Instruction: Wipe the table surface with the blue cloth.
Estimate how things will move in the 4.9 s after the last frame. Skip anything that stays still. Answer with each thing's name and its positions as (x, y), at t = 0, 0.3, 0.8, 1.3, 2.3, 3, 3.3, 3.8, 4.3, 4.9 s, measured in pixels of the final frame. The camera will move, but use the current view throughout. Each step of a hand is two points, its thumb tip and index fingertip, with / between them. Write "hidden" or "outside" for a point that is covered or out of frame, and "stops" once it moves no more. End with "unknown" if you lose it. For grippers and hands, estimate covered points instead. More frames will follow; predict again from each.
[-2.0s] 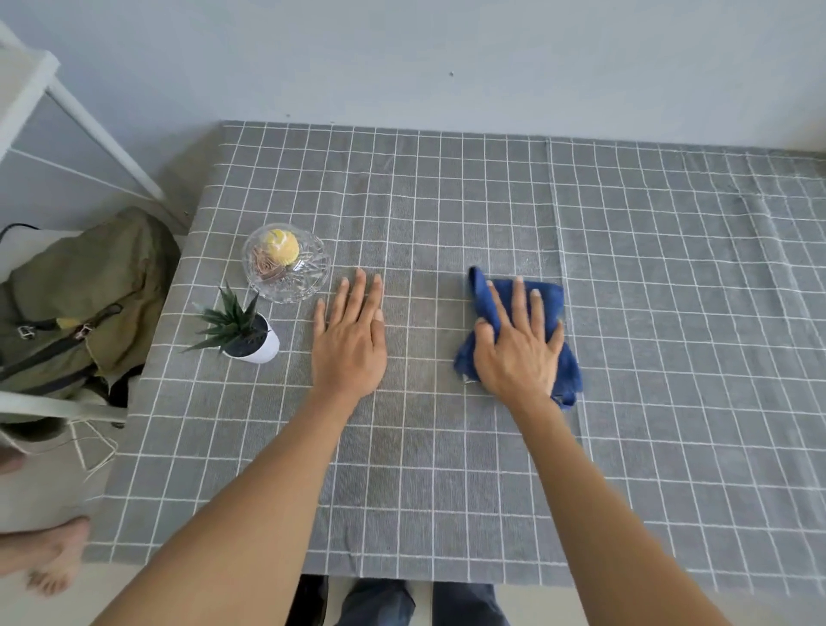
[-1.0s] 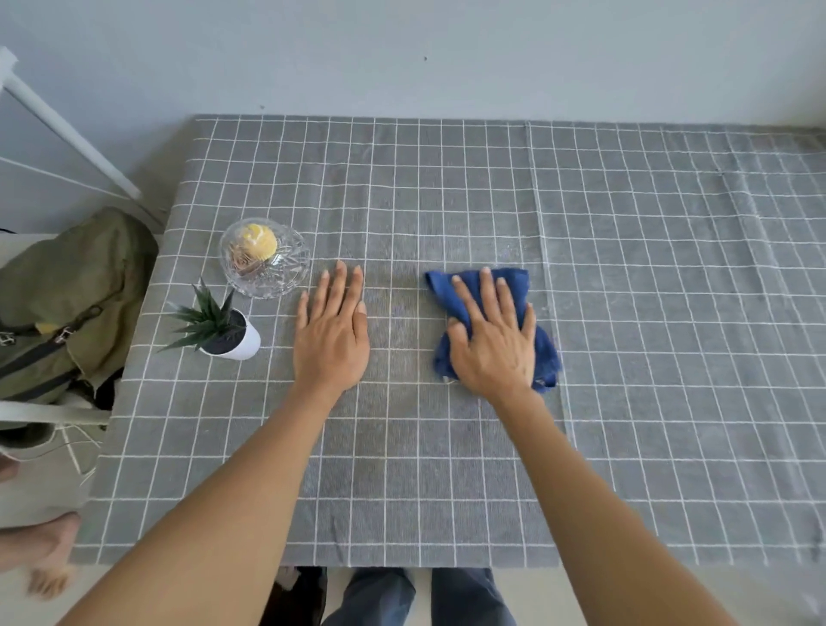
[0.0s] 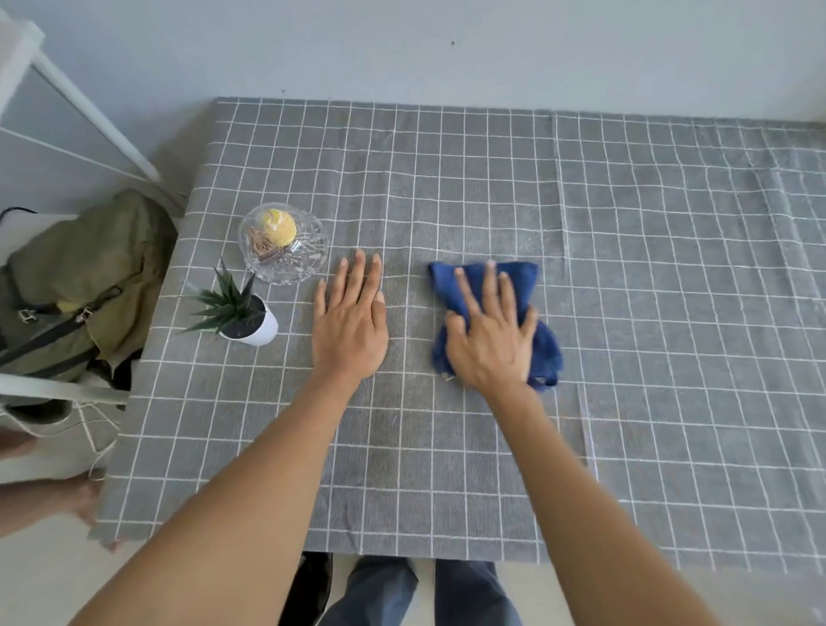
blue cloth: (492, 321) (564, 300) (589, 302) (593, 272) (578, 269) (558, 258) (572, 268) (556, 289) (549, 295) (588, 315)
left hand: (374, 296)/(370, 257) (374, 296)/(370, 256) (460, 255)/(457, 219) (456, 256)/(456, 219) (456, 256)/(455, 220) (456, 257)/(457, 221) (457, 256)/(457, 221) (393, 263)/(392, 225) stops
right hand: (458, 312)/(464, 266) (535, 285)/(546, 245) (558, 284)/(572, 243) (568, 253)/(583, 215) (547, 252)/(559, 213) (528, 247)/(531, 211) (541, 255)/(548, 216) (527, 276)/(538, 237) (523, 278)/(538, 241) (561, 299)/(577, 263)

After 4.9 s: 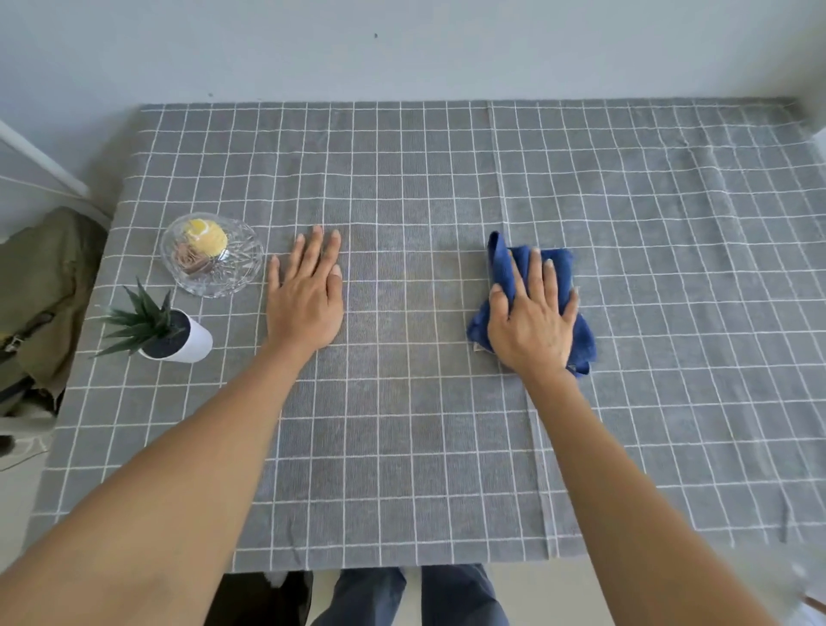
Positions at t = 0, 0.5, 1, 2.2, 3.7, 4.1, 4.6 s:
blue cloth: (532, 305) (513, 325) (556, 333) (538, 363) (570, 425) (499, 464) (537, 452)
left hand: (332, 268)/(330, 229) (420, 294)/(418, 256) (420, 295)/(418, 256) (420, 296)/(418, 257) (348, 377)/(348, 333) (347, 376)/(347, 332) (307, 401)/(304, 353)
right hand: (503, 290)/(519, 253) (478, 314)/(481, 272) (517, 320)/(528, 276) (502, 354)/(504, 307) (536, 415)/(547, 362) (465, 462)/(466, 403) (498, 436)/(516, 387)

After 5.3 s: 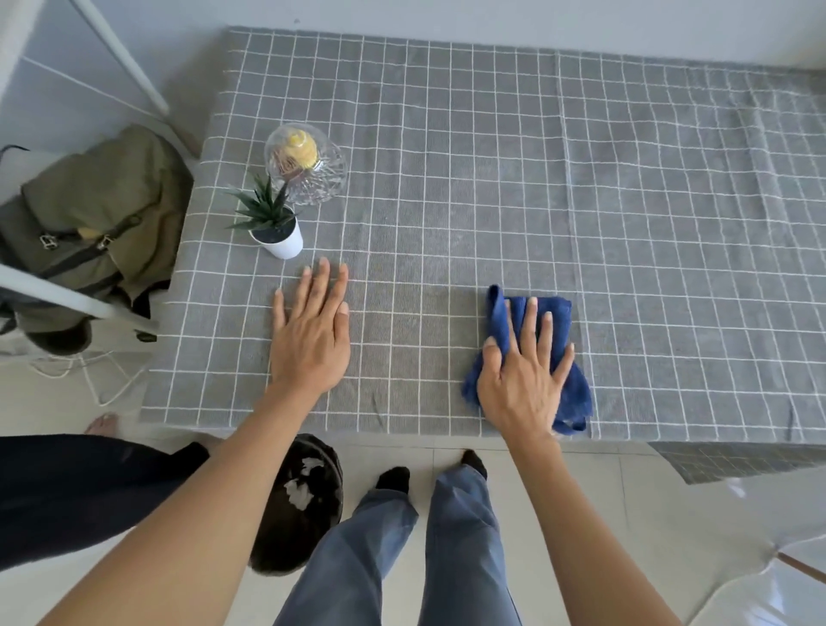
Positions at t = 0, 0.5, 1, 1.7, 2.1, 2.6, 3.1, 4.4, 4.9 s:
blue cloth: (529, 360) (532, 364) (487, 360) (477, 337) (398, 304) (418, 294) (478, 293) (501, 239) (500, 241)
left hand: (339, 304)/(337, 264) (340, 305)/(338, 265) (340, 305)/(338, 265) (307, 310)/(305, 270) (309, 311)/(305, 271) (310, 311)/(306, 271) (328, 298)/(321, 259) (362, 281)/(358, 243) (383, 220)/(377, 184)
right hand: (496, 345)/(518, 305) (498, 351)/(520, 311) (458, 351)/(469, 306) (447, 325)/(465, 283) (360, 299)/(367, 256) (384, 285)/(393, 241) (449, 279)/(467, 244) (474, 226)/(489, 194) (473, 228)/(488, 195)

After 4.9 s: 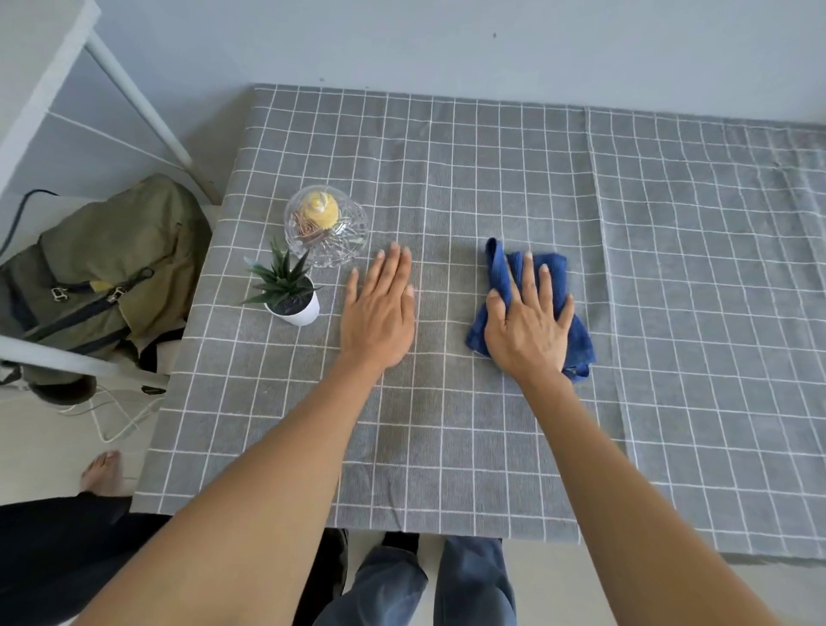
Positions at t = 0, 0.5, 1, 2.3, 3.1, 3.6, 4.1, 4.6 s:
blue cloth: (529, 310) (560, 290) (560, 284) (510, 391) (512, 383) (505, 374) (655, 400) outside
left hand: (404, 285)/(399, 247) (397, 287)/(392, 246) (397, 287)/(392, 247) (384, 369)/(375, 324) (486, 449)/(466, 389) (457, 455)/(448, 384) (543, 356)/(554, 286) (824, 385)/outside
right hand: (500, 295)/(517, 259) (531, 277)/(551, 244) (531, 274)/(545, 237) (463, 381)/(478, 330) (524, 434)/(523, 371) (542, 439)/(523, 378) (656, 378)/(650, 309) outside

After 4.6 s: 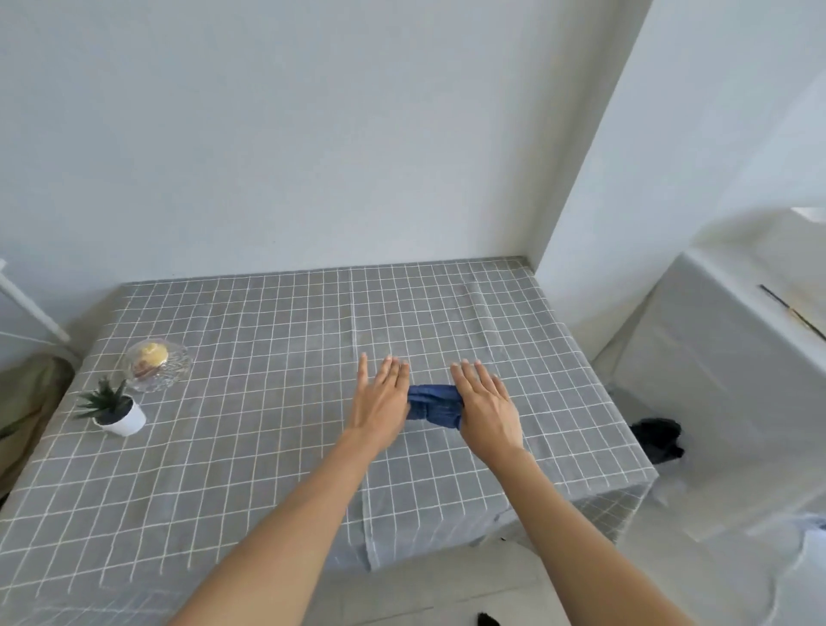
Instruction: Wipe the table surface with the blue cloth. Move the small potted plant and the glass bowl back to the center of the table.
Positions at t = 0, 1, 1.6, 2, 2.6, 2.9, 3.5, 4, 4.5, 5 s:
blue cloth: (435, 404) (555, 404) (561, 434) (562, 434) (563, 437) (559, 437) (560, 416) stops
left hand: (406, 389)/(406, 350) (551, 414)/(550, 377) (567, 466)/(556, 425) (556, 421)/(538, 393) (575, 426)/(535, 403) (560, 427)/(534, 398) (431, 373)/(406, 348) (220, 416)/(185, 392) (140, 455)/(99, 445) (148, 425)/(86, 436)
right hand: (466, 405)/(459, 360) (612, 424)/(589, 387) (616, 472)/(598, 429) (596, 419)/(584, 396) (590, 422)/(580, 395) (585, 419)/(577, 395) (506, 349)/(502, 326) (312, 363)/(311, 334) (215, 382)/(215, 350) (166, 381)/(167, 330)

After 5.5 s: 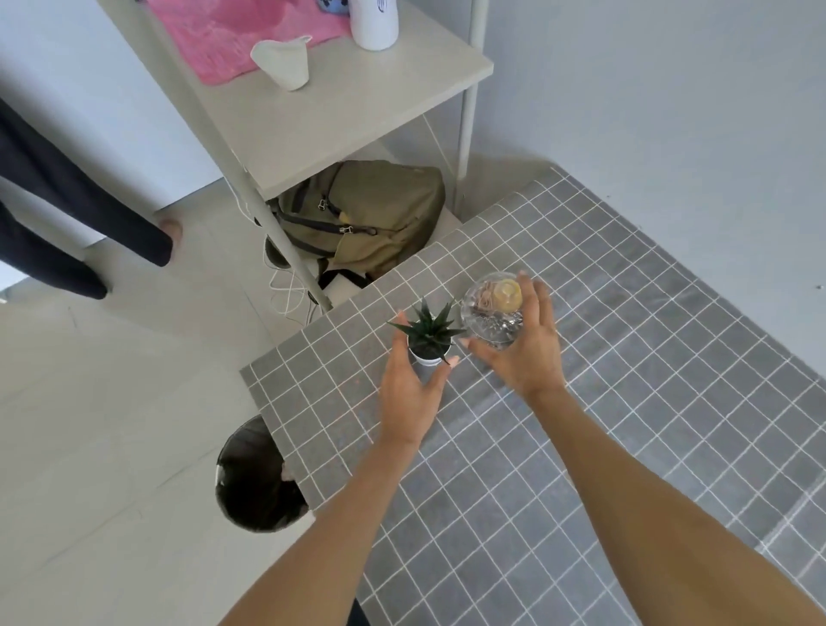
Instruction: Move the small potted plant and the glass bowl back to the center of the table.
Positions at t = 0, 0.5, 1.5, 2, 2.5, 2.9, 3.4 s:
small plant in white pot: (429, 343) (425, 343) (497, 378) (677, 453) (742, 489) (764, 486) (762, 478)
glass bowl with shells: (497, 310) (495, 307) (630, 413) (812, 567) (814, 573) (824, 554) outside
left hand: (458, 355)/(414, 318) (448, 354)/(423, 328) (512, 399)/(491, 360) (686, 479)/(671, 426) (747, 515)/(732, 470) (770, 514)/(756, 463) (764, 509)/(743, 452)
right hand: (461, 339)/(522, 272) (465, 333)/(519, 271) (591, 431)/(685, 408) (764, 564)/outside (775, 565)/outside (782, 544)/outside (791, 543)/outside

